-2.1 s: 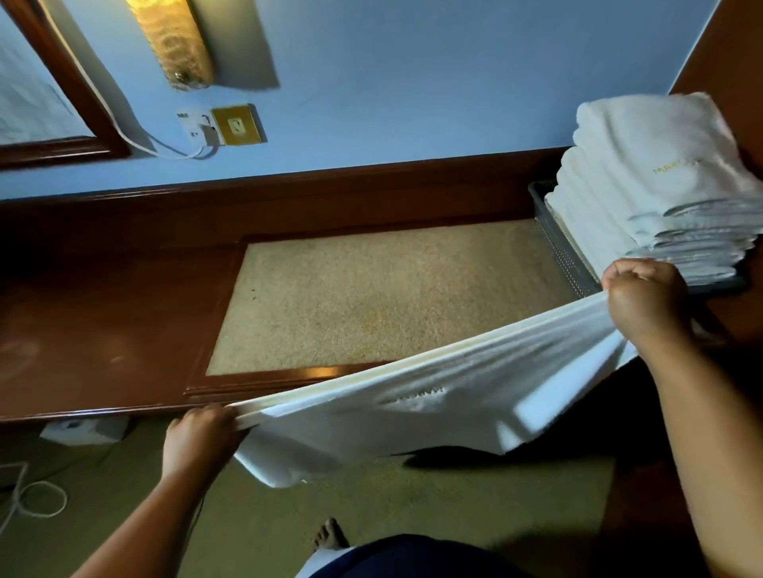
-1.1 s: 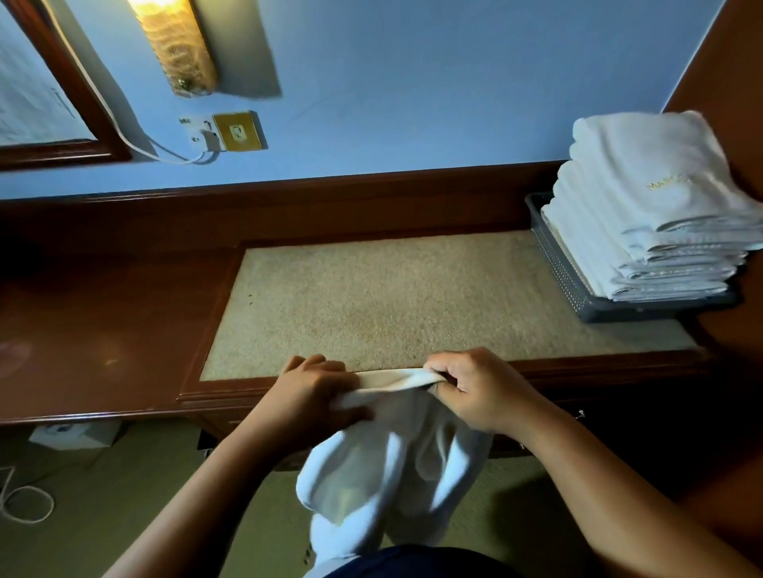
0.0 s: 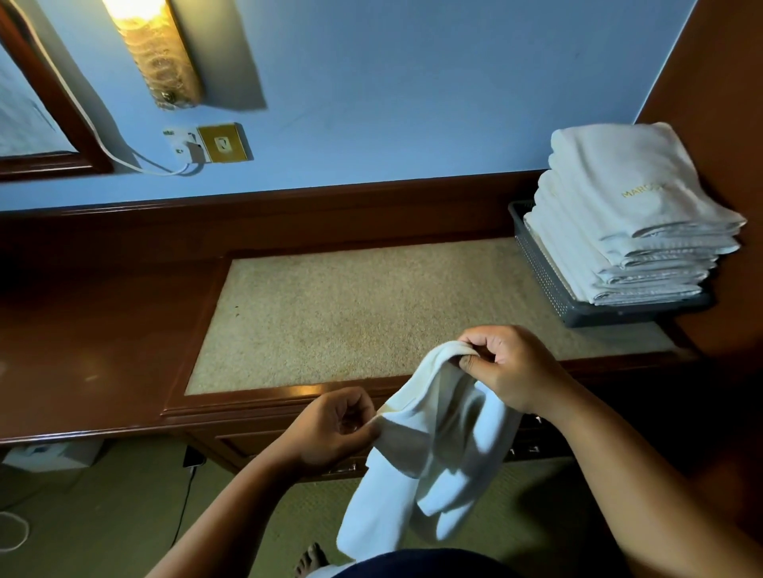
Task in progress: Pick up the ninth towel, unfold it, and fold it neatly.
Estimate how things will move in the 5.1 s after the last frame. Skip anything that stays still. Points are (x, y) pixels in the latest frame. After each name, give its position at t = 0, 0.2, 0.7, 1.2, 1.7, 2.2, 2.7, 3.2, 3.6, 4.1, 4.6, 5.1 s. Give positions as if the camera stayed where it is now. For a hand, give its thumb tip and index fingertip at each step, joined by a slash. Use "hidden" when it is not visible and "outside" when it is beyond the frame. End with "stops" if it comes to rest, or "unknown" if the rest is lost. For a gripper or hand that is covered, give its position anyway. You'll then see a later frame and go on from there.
white towel: (427, 450) (425, 458) (438, 430) (410, 478) (389, 484) (413, 466) (381, 416) (333, 413) (300, 419) (327, 426) (333, 420) (350, 442)
left hand: (382, 424)/(368, 425) (380, 420)/(364, 417) (369, 413)/(357, 424) (408, 361)/(399, 388) (417, 354)/(426, 380) (368, 356)/(380, 325) (371, 352)/(389, 363) (334, 355)/(335, 367) (304, 370)/(291, 366) (287, 440)/(273, 449) (165, 448)/(170, 450) (145, 460)/(161, 456)
right hand: (460, 358)/(461, 368) (453, 362)/(452, 371) (453, 367)/(461, 380) (450, 374)/(459, 369) (426, 430)/(433, 394) (409, 358)/(404, 366) (385, 311)/(380, 319) (387, 355)/(365, 326) (342, 350)/(341, 360) (370, 321)/(357, 335) (512, 319)/(489, 319) (445, 400)/(467, 408)

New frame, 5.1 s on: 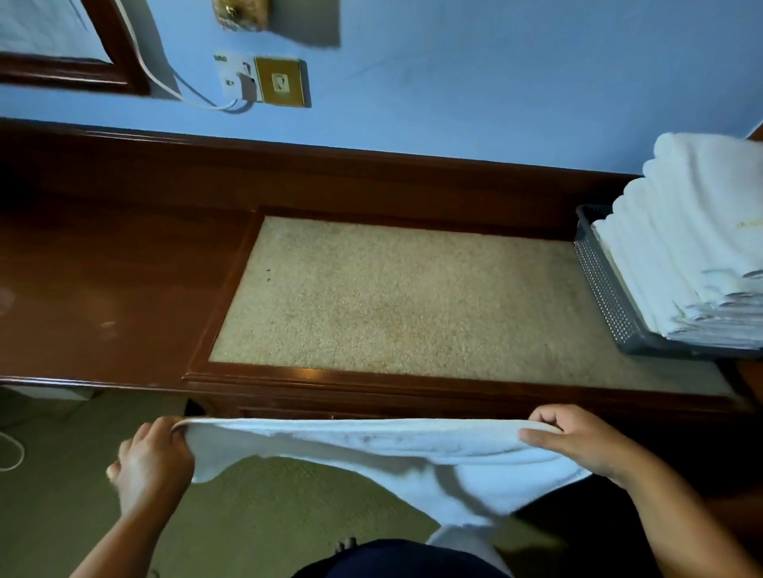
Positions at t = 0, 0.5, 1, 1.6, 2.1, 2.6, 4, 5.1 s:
white towel: (399, 455) (425, 407) (475, 369) (480, 363) (447, 385) (434, 419) (413, 301) (400, 310)
left hand: (168, 433)/(185, 430) (292, 345)/(285, 340) (380, 297)/(401, 287) (340, 299)/(347, 282) (311, 285)/(287, 293) (295, 388)/(291, 382) (263, 147)/(267, 144) (367, 256)/(357, 247)
right hand: (517, 431)/(537, 443) (594, 321)/(595, 316) (646, 298)/(669, 291) (679, 301)/(675, 299) (652, 358)/(663, 345) (603, 374)/(636, 395) (584, 186)/(602, 183) (496, 264)/(495, 259)

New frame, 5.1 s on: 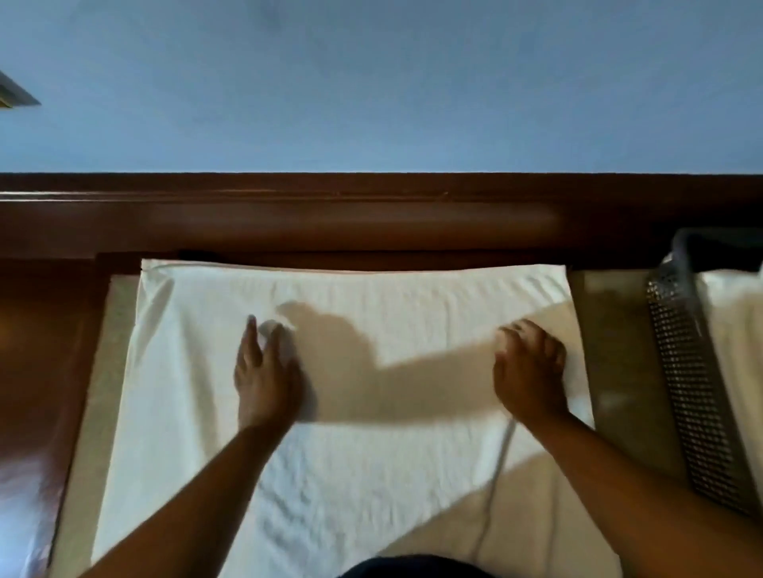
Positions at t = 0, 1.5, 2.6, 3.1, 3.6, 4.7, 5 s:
white towel: (358, 423) (365, 453) (365, 440) stops
left hand: (291, 363)/(276, 334) outside outside outside/(108, 560) outside/(88, 562) (197, 304)/(164, 264) (200, 413)/(175, 365)
right hand: (510, 357)/(508, 337) outside outside/(432, 563) outside/(319, 527) (284, 563)/(278, 498) (219, 331)/(240, 275) (247, 391)/(256, 331)

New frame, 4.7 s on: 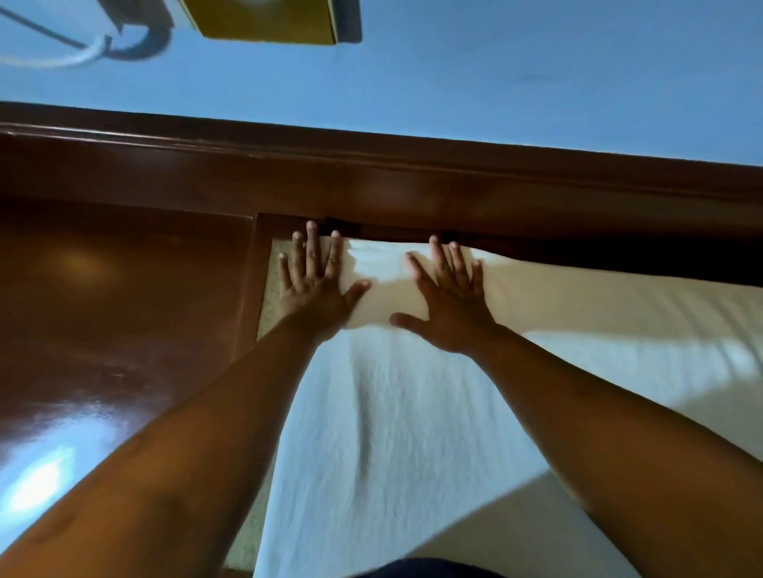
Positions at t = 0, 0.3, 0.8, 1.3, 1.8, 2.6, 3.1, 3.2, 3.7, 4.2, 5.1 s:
left hand: (363, 280)/(331, 232) (370, 398)/(342, 343) outside/(336, 498) outside/(439, 540) (543, 526)/(537, 457) (577, 383)/(564, 322) (537, 516)/(527, 448) (550, 540)/(541, 472) outside/(571, 520) outside/(430, 560) outside/(240, 552)
right hand: (392, 314)/(411, 254) (420, 381)/(432, 319) outside/(513, 499) outside/(597, 550) (630, 521)/(655, 448) (717, 352)/(747, 324) (710, 571)/(756, 525) outside outside outside/(696, 542) (370, 567)/(341, 511)

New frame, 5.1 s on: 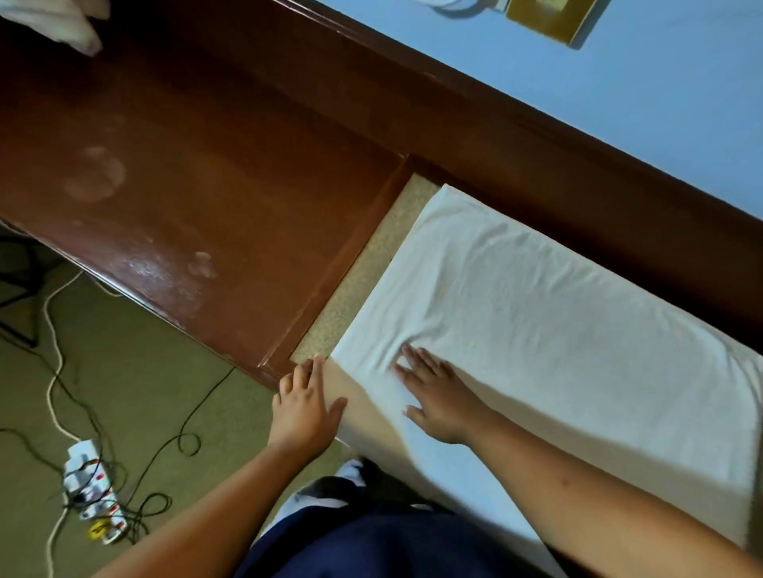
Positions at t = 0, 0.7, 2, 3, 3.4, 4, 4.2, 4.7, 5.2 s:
white towel: (542, 375) (532, 376) (572, 414) (575, 436) (571, 448) (561, 458) (562, 455) (563, 450) (578, 425)
left hand: (344, 393)/(315, 352) (371, 352)/(352, 329) outside/(531, 568) (428, 566)/(421, 536) outside/(410, 551) (384, 575)/(390, 549) outside/(388, 549) outside/(361, 549) (390, 486)/(389, 475)
right hand: (404, 403)/(396, 360) (412, 301)/(373, 283) (662, 359)/(660, 317) (489, 565)/(505, 554) outside outside outside outside outside/(567, 554)

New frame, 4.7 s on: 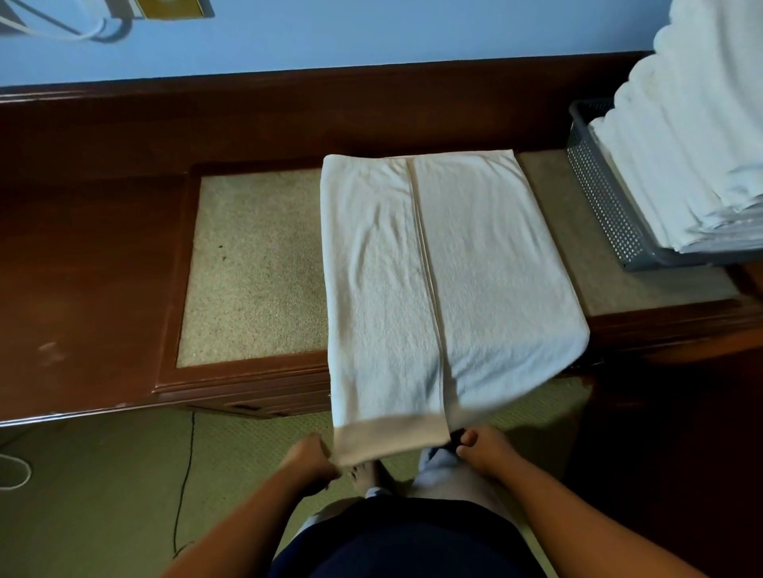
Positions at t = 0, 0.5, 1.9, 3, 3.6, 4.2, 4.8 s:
white towel: (441, 296) (438, 272) (438, 272) (438, 272) (438, 272) (429, 280) (433, 286)
left hand: (334, 477)/(326, 460) (308, 393)/(304, 388) (362, 205)/(334, 188) (373, 330)/(355, 297) (431, 338)/(425, 298) (433, 335)/(424, 294) (402, 369)/(399, 342)
right hand: (463, 451)/(468, 453) (454, 357)/(448, 339) (371, 206)/(386, 186) (458, 316)/(464, 282) (535, 316)/(562, 287) (553, 329)/(567, 324) (541, 358)/(545, 348)

